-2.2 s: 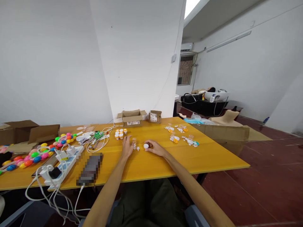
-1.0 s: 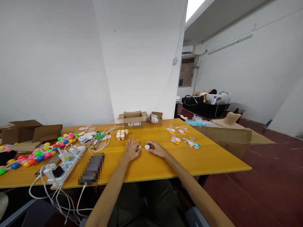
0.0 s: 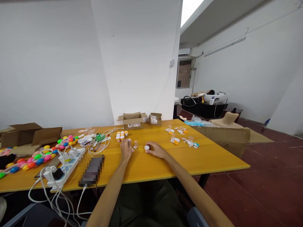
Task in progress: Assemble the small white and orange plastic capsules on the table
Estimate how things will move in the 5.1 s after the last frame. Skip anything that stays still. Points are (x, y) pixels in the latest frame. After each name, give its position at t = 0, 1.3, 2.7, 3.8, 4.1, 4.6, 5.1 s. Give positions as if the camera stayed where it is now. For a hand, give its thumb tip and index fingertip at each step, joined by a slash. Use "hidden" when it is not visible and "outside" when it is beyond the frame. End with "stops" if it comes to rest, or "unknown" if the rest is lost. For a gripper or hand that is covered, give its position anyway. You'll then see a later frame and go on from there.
small white toy figure: (130, 141) (127, 141) (133, 141) (135, 142) stops
small white plastic part: (135, 147) hidden (137, 142) (137, 142) (138, 141) hidden hidden
left hand: (130, 140)/(131, 143) (127, 139)/(129, 144) (135, 141)/(135, 141) (137, 141)/(137, 140) stops
right hand: (145, 152)/(144, 148) (132, 152)/(132, 151) (137, 142)/(136, 143) (138, 141)/(135, 143) stops

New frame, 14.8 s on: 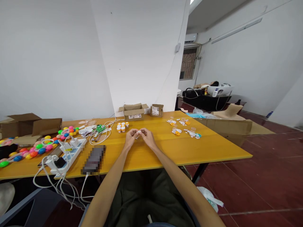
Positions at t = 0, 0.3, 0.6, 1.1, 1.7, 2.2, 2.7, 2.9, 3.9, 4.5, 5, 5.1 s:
left hand: (140, 133)/(138, 132) (140, 133)/(137, 132) (139, 133)/(136, 132) (138, 132)/(136, 131) (135, 130)/(132, 129) (134, 130)/(133, 128) (135, 131)/(133, 130) (135, 131)/(132, 131) (141, 133)/(139, 132) stops
right hand: (138, 133)/(138, 133) (138, 133)/(138, 133) (137, 133)/(137, 133) (137, 133)/(137, 133) (137, 139)/(133, 137) (137, 141)/(133, 142) (137, 141)/(134, 142) (137, 140)/(134, 140) (139, 132)/(139, 132) stops

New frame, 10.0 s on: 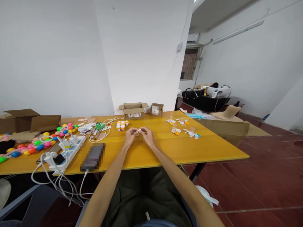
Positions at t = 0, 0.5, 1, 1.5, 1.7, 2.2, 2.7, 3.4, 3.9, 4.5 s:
round white capsule base: hidden hidden hidden hidden hidden (148, 137) (146, 139) (144, 137) (141, 136) (141, 137)
small white toy figure: (138, 131) (138, 131) (139, 130) (138, 131) (140, 130) (148, 128) (145, 131) (145, 130) (142, 133) (141, 133)
left hand: (140, 132)/(137, 131) (140, 132)/(137, 131) (141, 133)/(137, 131) (140, 133)/(137, 131) (140, 132)/(137, 130) (143, 136)/(142, 134) (148, 143)/(144, 139) (145, 140)/(144, 138) (142, 138)/(143, 138) (143, 138)/(142, 139)
right hand: (139, 130)/(137, 131) (139, 130)/(137, 130) (138, 130)/(137, 131) (138, 132)/(136, 132) (139, 130)/(138, 130) (148, 127)/(148, 129) (142, 130)/(145, 132) (144, 129)/(144, 130) (140, 133)/(141, 134) (140, 134)/(139, 135)

